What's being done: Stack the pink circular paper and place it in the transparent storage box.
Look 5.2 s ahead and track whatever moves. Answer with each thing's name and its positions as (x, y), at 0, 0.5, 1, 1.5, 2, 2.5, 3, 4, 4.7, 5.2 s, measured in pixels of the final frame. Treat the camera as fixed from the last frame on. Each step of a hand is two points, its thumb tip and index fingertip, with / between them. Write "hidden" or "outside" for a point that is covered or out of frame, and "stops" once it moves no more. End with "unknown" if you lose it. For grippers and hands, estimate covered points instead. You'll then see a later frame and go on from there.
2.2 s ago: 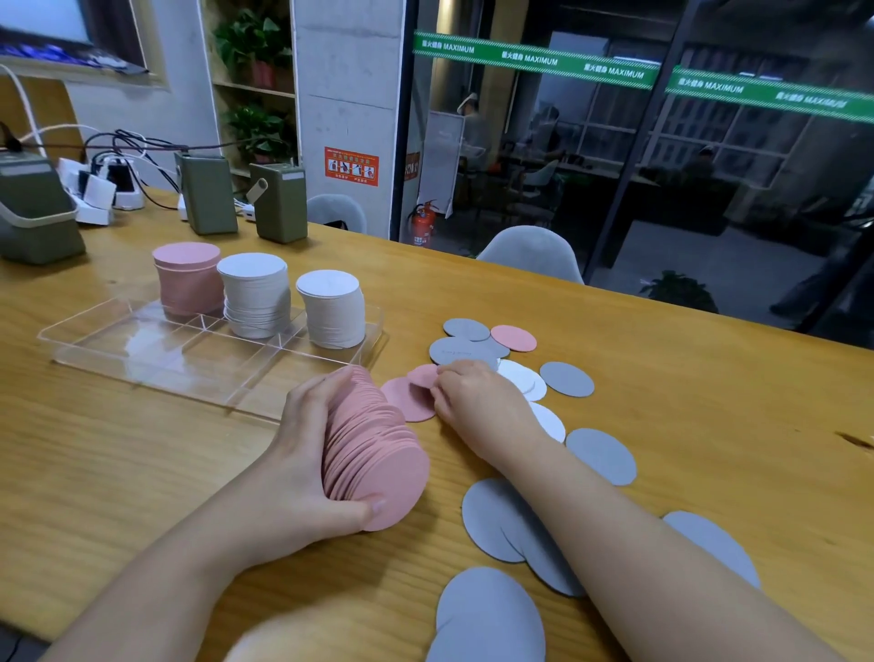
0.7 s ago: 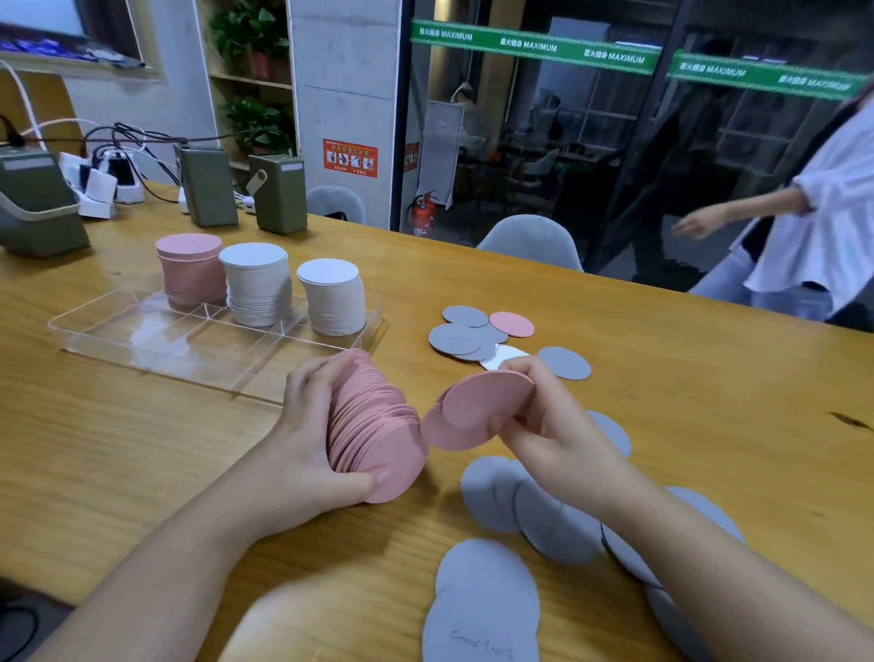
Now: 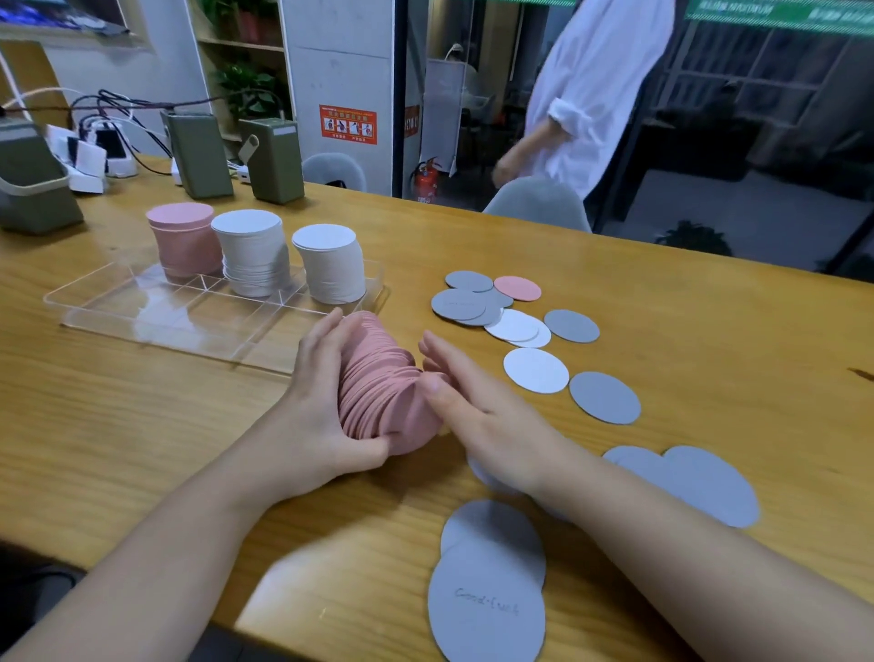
stack of pink paper circles: (388, 389) (396, 382) (427, 359) (427, 358) (427, 358) (423, 359) (416, 364) (415, 371) (396, 388) (395, 388)
single pink paper circle: (518, 288) (518, 288) (518, 288) (510, 287) (528, 301) (451, 393) hidden hidden hidden hidden
left hand: (396, 453)/(369, 310) (410, 447)/(380, 303) (436, 412)/(417, 296) (436, 411)/(423, 295) (435, 410)/(424, 297) (442, 413)/(411, 295) (419, 414)/(397, 291) (423, 397)/(391, 296) (396, 437)/(386, 307) (395, 439)/(387, 307)
right hand: (411, 377)/(419, 326) (411, 367)/(420, 326) (478, 312)/(454, 320) (516, 290)/(521, 290) (559, 285)/(542, 290) (449, 386)/(472, 384) (417, 304)/(397, 311) (421, 284)/(410, 322) (390, 341)/(383, 327) (407, 320)/(404, 318)

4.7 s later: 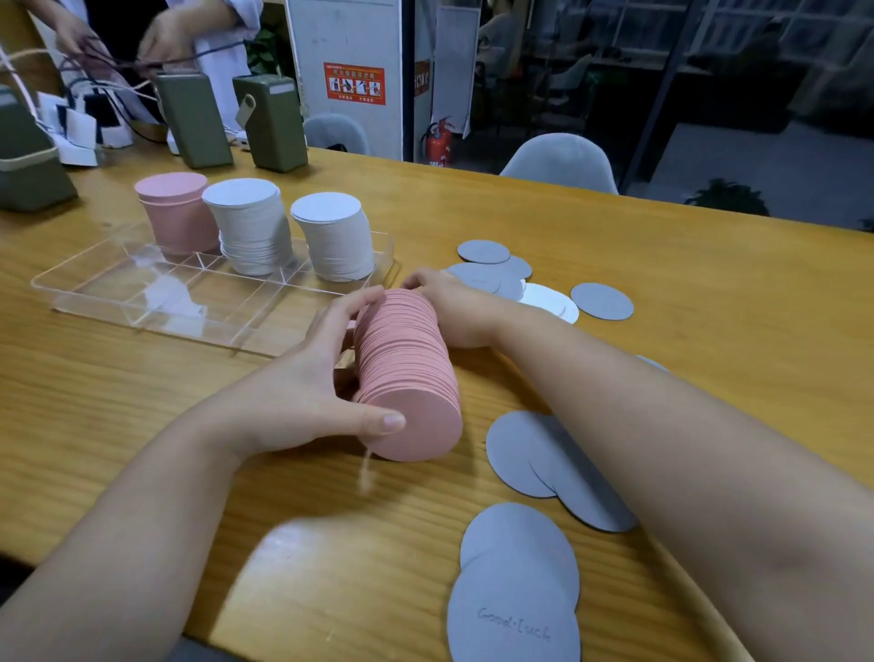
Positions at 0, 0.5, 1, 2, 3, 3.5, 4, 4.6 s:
stack of pink paper circles: (408, 375) (406, 378) (416, 389) (326, 261) (56, 222) (53, 231) (71, 237) (58, 236)
left hand: (409, 437)/(396, 287) (408, 438)/(396, 287) (417, 447)/(406, 288) (311, 210)/(340, 227) (14, 142)/(104, 174) (20, 170)/(72, 188) (20, 171)/(41, 193) (90, 195)/(27, 172)
right hand: (402, 322)/(394, 306) (419, 299)/(417, 296) (451, 314)/(433, 332) (353, 210)/(358, 222) (81, 160)/(126, 180) (103, 189)/(96, 217) (115, 187)/(129, 226) (163, 242)/(153, 201)

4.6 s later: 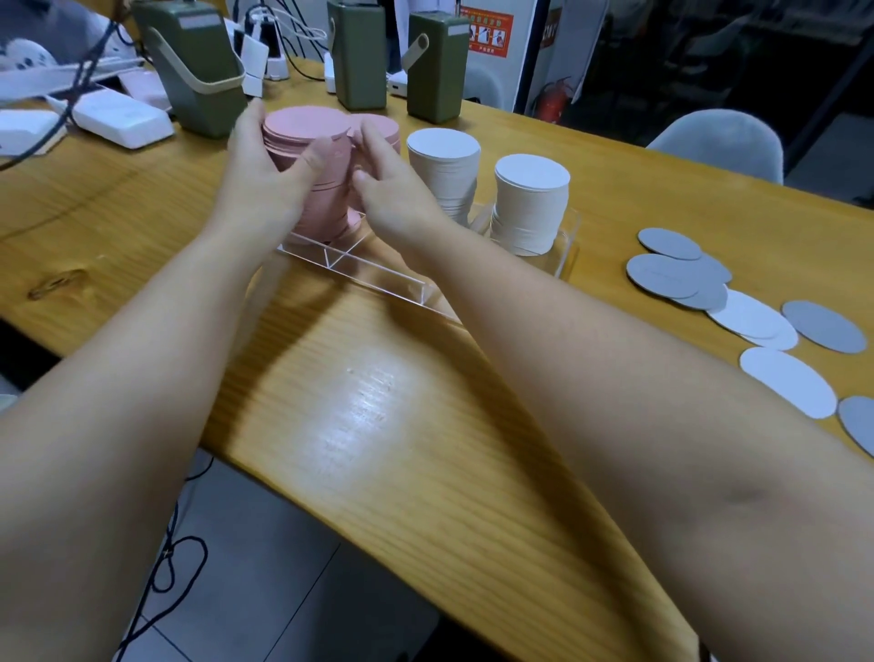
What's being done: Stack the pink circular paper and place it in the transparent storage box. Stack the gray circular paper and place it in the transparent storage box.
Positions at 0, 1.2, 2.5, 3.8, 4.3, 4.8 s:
stack of pink paper circles: (310, 172) (363, 202) hidden hidden hidden hidden
stack of gray paper circles: outside outside (758, 491) (733, 374) (750, 380) (771, 384)
left hand: (319, 130)/(258, 99) (711, 450)/(738, 415) (815, 558)/(803, 381) (750, 358)/(801, 333) (755, 356)/(844, 333) (798, 389)/outside
right hand: (365, 188)/(356, 143) (746, 373)/(722, 372) outside (814, 448)/(831, 412) (870, 421)/(844, 396) (840, 391)/outside

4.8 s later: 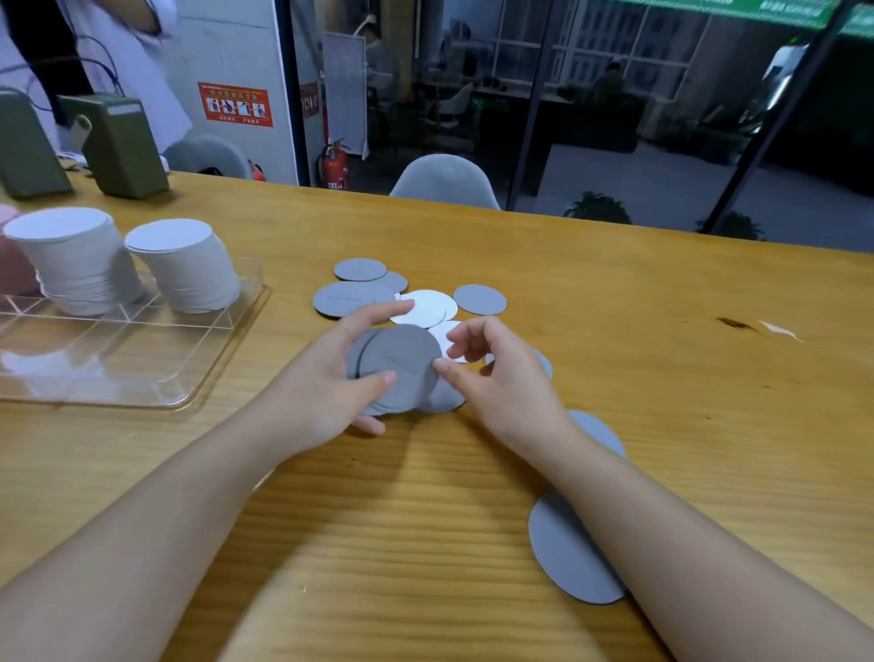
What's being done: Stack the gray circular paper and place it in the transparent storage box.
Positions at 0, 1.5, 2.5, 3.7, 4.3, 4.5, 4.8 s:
stack of gray paper circles: (378, 370) (417, 392) (425, 395) (424, 393) (408, 376) (380, 364) (362, 360)
small bunch of gray paper circles: (595, 434) (589, 455) (586, 559) (531, 449) hidden hidden hidden
gray paper circle: (574, 551) (574, 551) (592, 603) hidden hidden hidden hidden
gray paper circle: (541, 363) (541, 363) (541, 363) (541, 363) (541, 363) (512, 363) (521, 375)
left hand: (399, 368)/(417, 299) (397, 394)/(446, 346) (402, 398)/(451, 352) (406, 394)/(455, 349) (415, 378)/(431, 322) (385, 368)/(409, 315) (351, 371)/(399, 323)
right hand: (434, 359)/(442, 339) (569, 452)/(559, 403) (577, 531)/(551, 466) (555, 430)/(521, 392) (450, 364)/(469, 333) (500, 366)/(520, 331) (502, 377)/(519, 353)

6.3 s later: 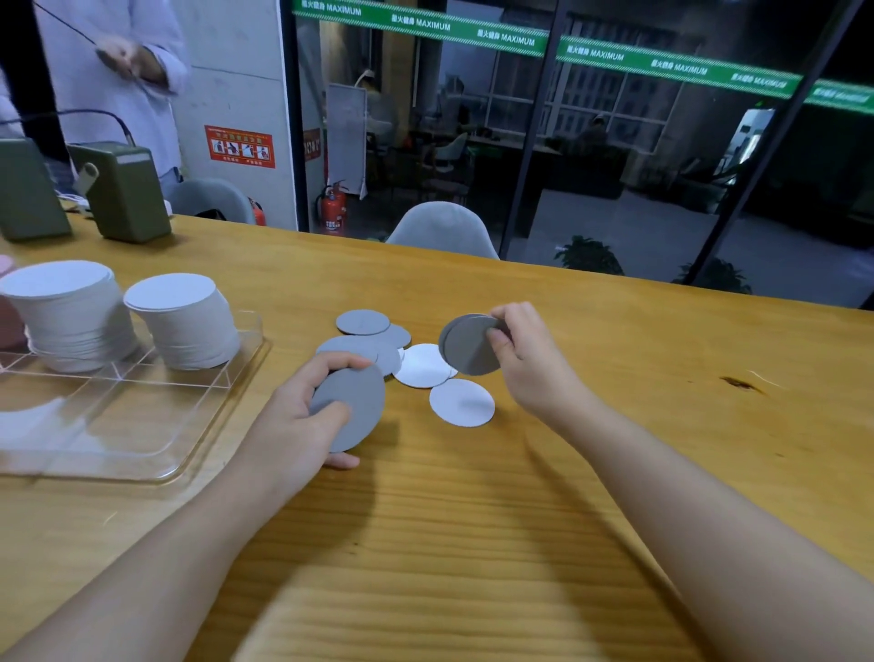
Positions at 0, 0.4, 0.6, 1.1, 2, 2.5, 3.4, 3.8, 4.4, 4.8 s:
stack of gray paper circles: (348, 404) (326, 392) (325, 390) (279, 376) (272, 374) (272, 375) (297, 389) (333, 400) (340, 410) (341, 407)
gray paper circle: (474, 344) (369, 390) (340, 388) hidden hidden hidden hidden hidden hidden hidden
gray paper circle: (466, 344) (365, 391) (336, 389) hidden hidden hidden hidden hidden hidden hidden
cluster of gray paper circles: (365, 341) (365, 341) (365, 341) (353, 346) (359, 328) (380, 323) (358, 382) (361, 394) hidden hidden
left hand: (346, 404)/(376, 364) (361, 380)/(353, 350) (350, 387)/(345, 346) (290, 373)/(300, 329) (292, 372)/(300, 328) (292, 372)/(302, 330) (334, 389)/(321, 330) (342, 409)/(334, 332) (326, 409)/(332, 342) (319, 411)/(337, 335)
right hand: (493, 325)/(479, 321) (384, 382)/(389, 376) (355, 375)/(365, 366) (336, 351)/(375, 335) (353, 324)/(372, 311) (379, 322)/(394, 275) (357, 385)/(368, 340) (350, 411)/(365, 355) (354, 386)/(360, 344) (359, 398)/(347, 365)

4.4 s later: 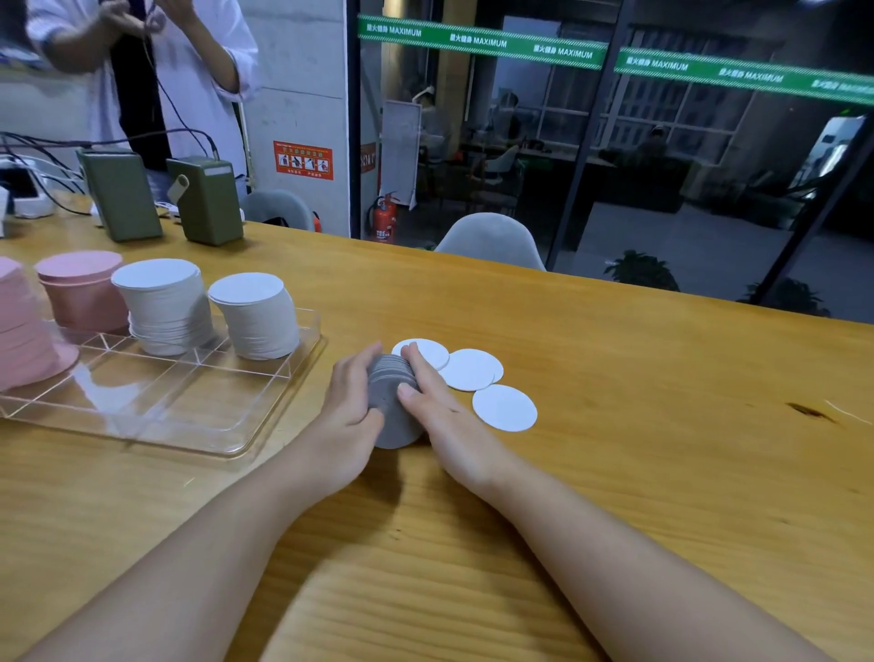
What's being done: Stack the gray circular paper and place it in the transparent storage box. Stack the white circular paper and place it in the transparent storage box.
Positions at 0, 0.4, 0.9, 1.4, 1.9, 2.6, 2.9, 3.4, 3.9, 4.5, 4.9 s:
stack of gray paper circles: (393, 401) (393, 398) (400, 394) (400, 397) (288, 347) (122, 354) (124, 370) (96, 377) stops
white paper circle: (504, 407) (504, 407) (504, 407) (504, 407) (504, 407) (504, 407) (504, 407) (504, 407) (494, 400) (479, 393) (459, 373)
pair of white paper circles: (471, 369) (471, 369) (471, 369) (471, 369) (471, 369) (471, 369) (471, 369) (471, 369) (471, 369) (471, 369) (445, 367)
left hand: (376, 403)/(384, 341) (369, 405)/(390, 335) (409, 425)/(398, 332) (401, 427)/(402, 348) (306, 382)/(309, 309) (146, 389)/(125, 308) (133, 410)/(118, 322) (221, 343)/(240, 312) (414, 373)/(407, 336) (437, 369)/(411, 317) (419, 367)/(418, 307)
right hand: (404, 383)/(410, 345) (407, 395)/(397, 364) (399, 401)/(399, 374) (397, 400)/(403, 370) (389, 414)/(389, 383) (383, 417)/(383, 387) (384, 415)/(384, 387) (452, 391)/(451, 379) (488, 394)/(523, 388) (458, 395)/(491, 365) (438, 378)/(470, 350)

